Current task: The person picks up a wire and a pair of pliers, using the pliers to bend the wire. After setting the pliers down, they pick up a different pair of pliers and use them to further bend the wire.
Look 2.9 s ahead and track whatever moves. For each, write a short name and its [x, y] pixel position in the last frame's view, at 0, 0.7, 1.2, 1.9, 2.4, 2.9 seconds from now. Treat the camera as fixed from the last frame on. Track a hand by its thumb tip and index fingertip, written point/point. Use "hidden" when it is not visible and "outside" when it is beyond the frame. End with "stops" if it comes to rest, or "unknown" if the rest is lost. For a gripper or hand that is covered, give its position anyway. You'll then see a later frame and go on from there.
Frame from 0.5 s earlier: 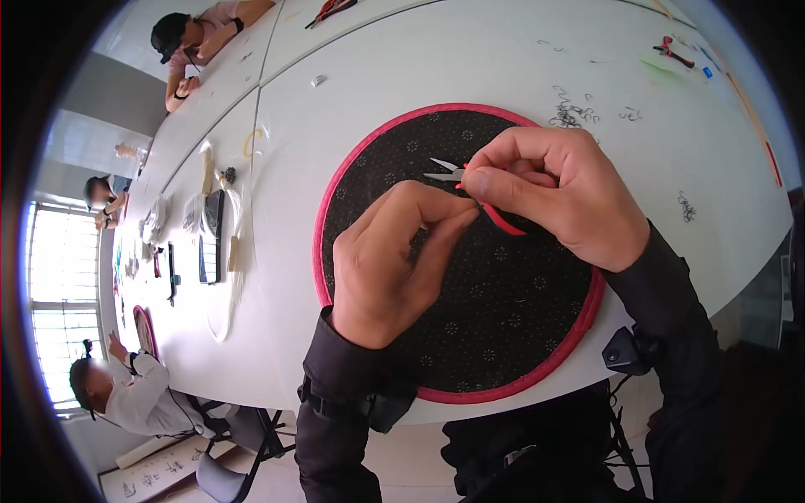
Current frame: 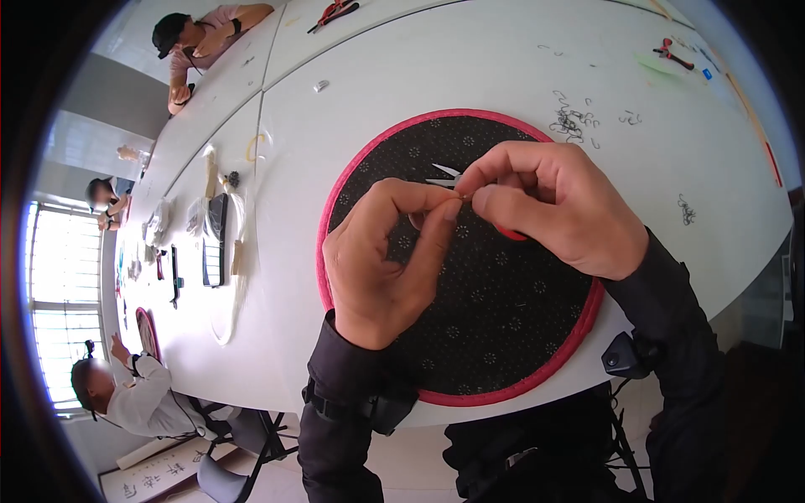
small thin wire: [465, 199] [465, 201] [463, 202] [444, 181] [443, 183] [484, 216]
left hand: [450, 209]/[439, 204] [451, 213]/[445, 206] [452, 214]/[446, 205] [420, 190]/[415, 188] [428, 189]/[422, 188] [466, 229]/[458, 225]

